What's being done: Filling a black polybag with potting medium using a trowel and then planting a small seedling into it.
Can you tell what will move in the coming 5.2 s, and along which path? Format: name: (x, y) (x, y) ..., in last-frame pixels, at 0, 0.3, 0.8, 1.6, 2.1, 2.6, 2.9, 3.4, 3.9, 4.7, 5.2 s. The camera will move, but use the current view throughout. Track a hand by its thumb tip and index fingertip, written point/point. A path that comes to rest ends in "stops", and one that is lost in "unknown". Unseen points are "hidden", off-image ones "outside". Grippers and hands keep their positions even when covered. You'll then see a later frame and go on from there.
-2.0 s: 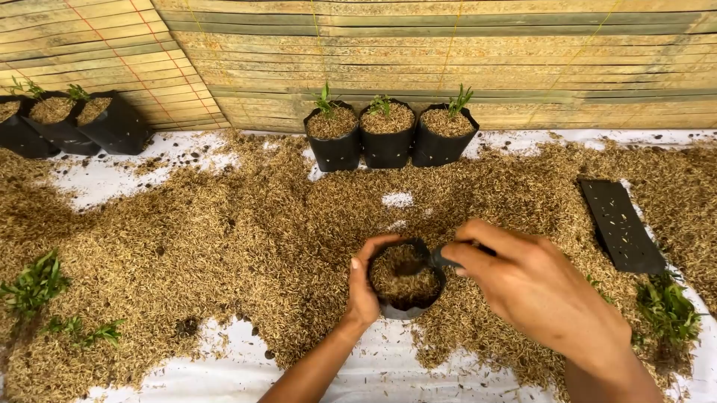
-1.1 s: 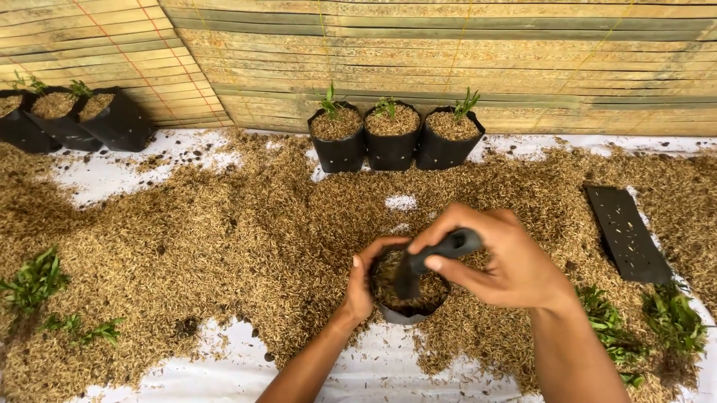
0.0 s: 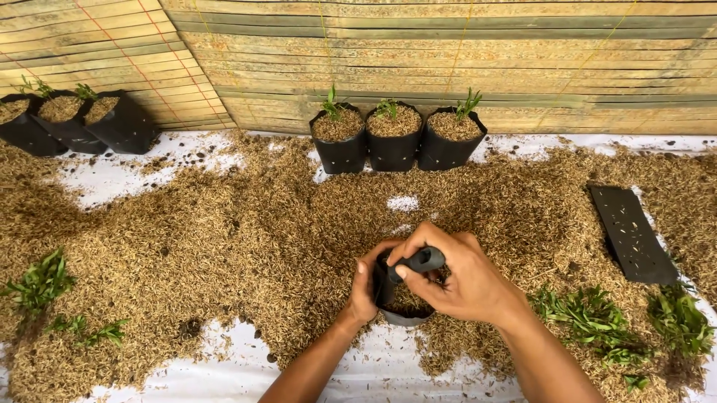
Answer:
small black hand trowel: (408, 266) (453, 248) (416, 258) (437, 261) (460, 270) (431, 264) (474, 274) (421, 276) (451, 278) (441, 280) (422, 287)
left hand: (368, 265)/(419, 247) (351, 251)/(413, 239) (367, 253)/(423, 251) (375, 242)/(431, 259) (371, 238)/(429, 254) (380, 242)/(425, 270) (370, 242)/(426, 256) (381, 242)/(431, 258) (430, 322)/(417, 311) (425, 326)/(410, 313) (404, 320)/(392, 323)
right hand: (404, 270)/(408, 261) (452, 241)/(460, 237) (408, 248)/(421, 255) (427, 254)/(438, 252) (453, 267)/(472, 266) (417, 258)/(437, 267) (469, 269)/(490, 263) (405, 272)/(419, 280) (443, 268)/(459, 271) (423, 274)/(432, 273) (409, 271)/(431, 296)

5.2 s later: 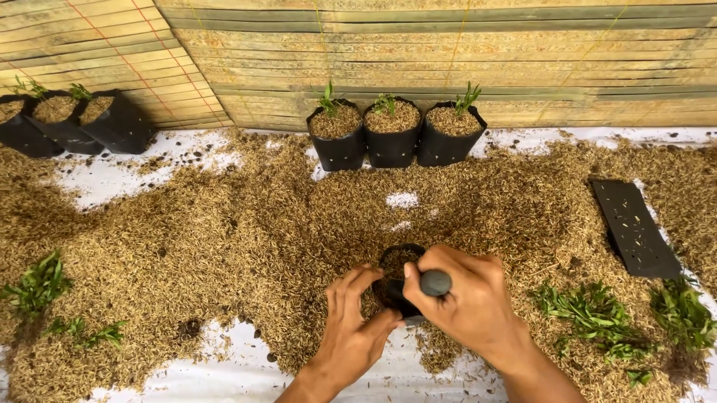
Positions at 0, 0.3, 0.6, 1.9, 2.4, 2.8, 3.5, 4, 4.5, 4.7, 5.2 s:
small black hand trowel: (421, 285) (423, 285) (444, 271) (433, 259) (476, 269) (442, 262) (438, 275) (422, 272) (456, 274) (454, 274) (445, 271)
left hand: (404, 318)/(392, 320) (407, 319)/(398, 322) (347, 267)/(379, 237) (405, 204)/(445, 242) (410, 202)/(444, 244) (420, 205)/(428, 255) (428, 254)/(432, 263) (430, 259)/(415, 260) (391, 253)/(412, 252) (391, 248)/(401, 250) (394, 247)/(405, 256)
right hand: (408, 269)/(431, 294) (407, 274)/(424, 292) (444, 245)/(457, 263) (417, 247)/(440, 270) (467, 247)/(485, 270) (427, 244)/(440, 264) (422, 262)/(441, 281) (410, 261)/(421, 253) (448, 287)/(450, 264) (446, 288)/(447, 265) (433, 274)/(431, 273)

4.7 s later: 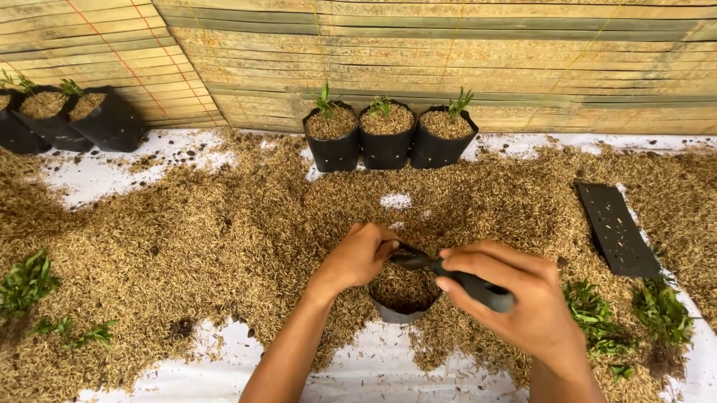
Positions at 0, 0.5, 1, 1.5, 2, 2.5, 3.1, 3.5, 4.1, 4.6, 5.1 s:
small black hand trowel: (451, 272) (442, 269) (442, 265) (436, 276) (431, 268) (455, 282) (455, 285) (468, 278) (439, 272) (454, 266) (431, 263)
left hand: (389, 248)/(399, 250) (391, 248)/(402, 257) (393, 247)/(401, 257) (385, 254)/(389, 270) (385, 254)/(391, 265) (398, 250)/(406, 256) (406, 249)/(415, 250) (400, 243)/(410, 251) (420, 238)/(419, 258) (390, 253)/(399, 240) (386, 237)/(391, 256)
right hand: (443, 285)/(444, 263) (431, 272)/(429, 271) (431, 272)/(428, 264) (432, 274)/(420, 279) (418, 272)/(418, 279) (442, 279)/(441, 280) (442, 311)/(439, 281) (458, 276)/(463, 261) (430, 272)/(437, 276) (444, 272)/(452, 252) (425, 268)/(418, 256)

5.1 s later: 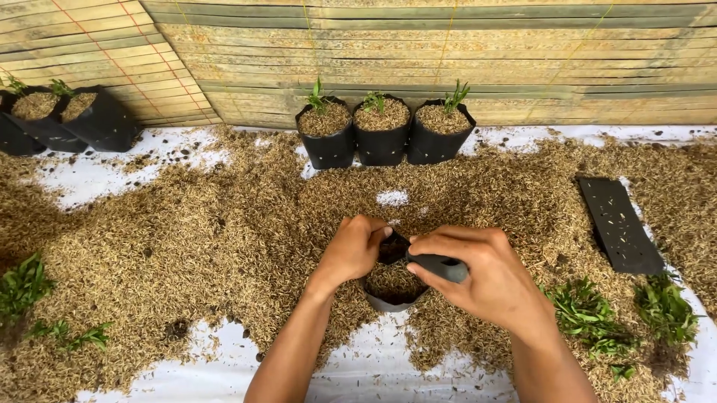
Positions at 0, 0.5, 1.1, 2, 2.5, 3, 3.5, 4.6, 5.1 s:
small black hand trowel: (421, 260) (437, 252) (413, 255) (404, 244) (413, 240) (418, 236) (413, 243) (431, 253) (413, 240)
left hand: (379, 234)/(384, 253) (373, 248)/(379, 254) (367, 253)/(371, 278) (372, 294)/(374, 291) (381, 317)/(378, 302) (413, 310)/(406, 303) (409, 311)/(403, 301) (402, 309)/(390, 295) (342, 250)/(395, 228)
right hand: (415, 266)/(409, 253) (439, 262)/(425, 246) (394, 240)/(408, 262) (375, 227)/(395, 210) (397, 228)/(405, 196) (413, 194)/(397, 179) (386, 219)/(404, 190) (426, 219)/(437, 242) (402, 203)/(403, 234)

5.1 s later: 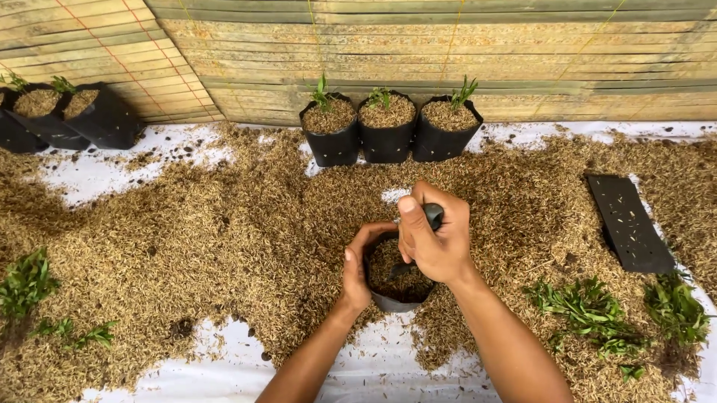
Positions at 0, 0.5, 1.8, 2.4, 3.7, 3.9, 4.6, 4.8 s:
small black hand trowel: (420, 237) (430, 228) (434, 248) (426, 242) (420, 232) (410, 237) (419, 248) (421, 253)
right hand: (409, 200)/(409, 232) (427, 186)/(418, 220) (431, 210)/(424, 237) (421, 204)/(414, 231) (411, 195)/(404, 224) (398, 205)/(398, 215) (400, 231)/(408, 212) (390, 255)/(401, 251)

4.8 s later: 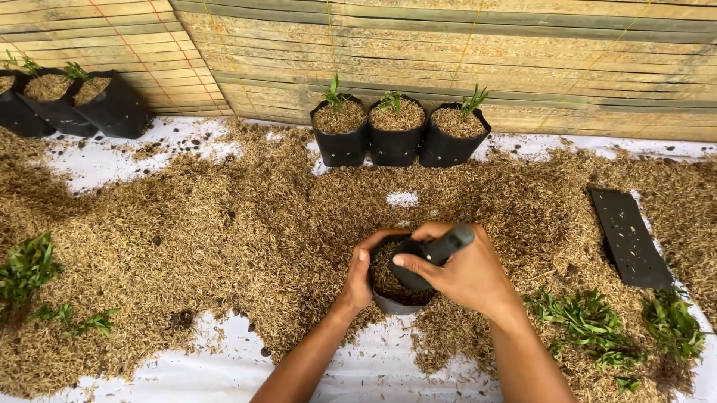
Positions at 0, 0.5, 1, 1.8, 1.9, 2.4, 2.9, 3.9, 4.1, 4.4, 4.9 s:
small black hand trowel: (430, 255) (435, 256) (436, 265) (442, 257) (451, 255) (439, 244) (441, 239) (439, 255) (427, 266) (441, 262) (444, 248)
right hand: (400, 256)/(410, 252) (412, 255)/(420, 264) (410, 260)/(419, 271) (422, 253)/(430, 265) (427, 252)/(433, 266) (421, 236)/(430, 252) (416, 234)/(425, 248) (412, 254)/(415, 262) (403, 268)/(407, 275) (421, 262)/(426, 272) (424, 242)/(431, 256)

